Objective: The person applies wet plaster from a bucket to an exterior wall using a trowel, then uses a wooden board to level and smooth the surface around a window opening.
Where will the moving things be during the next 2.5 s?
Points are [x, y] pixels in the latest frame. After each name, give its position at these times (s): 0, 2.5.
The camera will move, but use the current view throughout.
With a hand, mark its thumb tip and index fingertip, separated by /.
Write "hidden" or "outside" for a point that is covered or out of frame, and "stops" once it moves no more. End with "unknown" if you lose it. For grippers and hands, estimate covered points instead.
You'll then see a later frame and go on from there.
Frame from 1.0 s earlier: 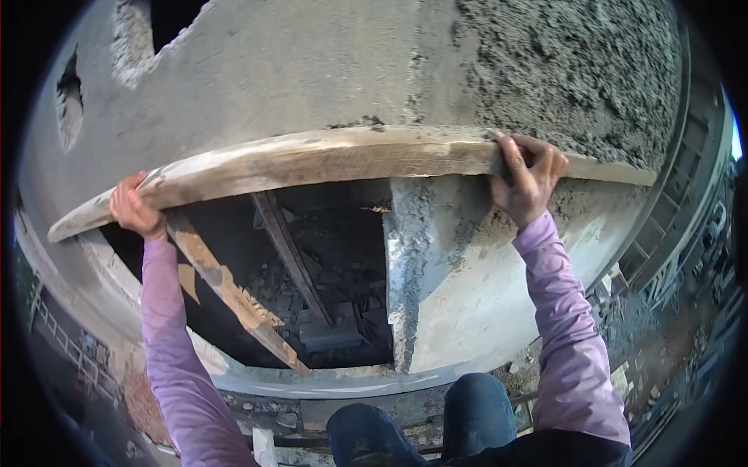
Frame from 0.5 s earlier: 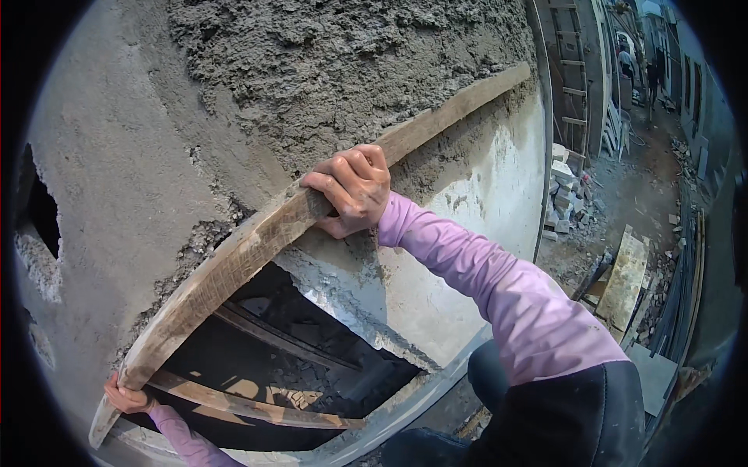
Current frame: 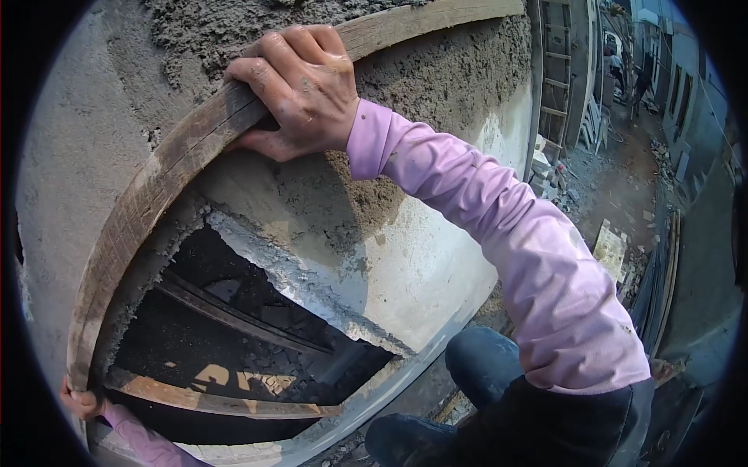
long wooden screed board: [146, 198] [281, 254]
right hand: [238, 142]/[235, 72] [385, 197]/[392, 169]

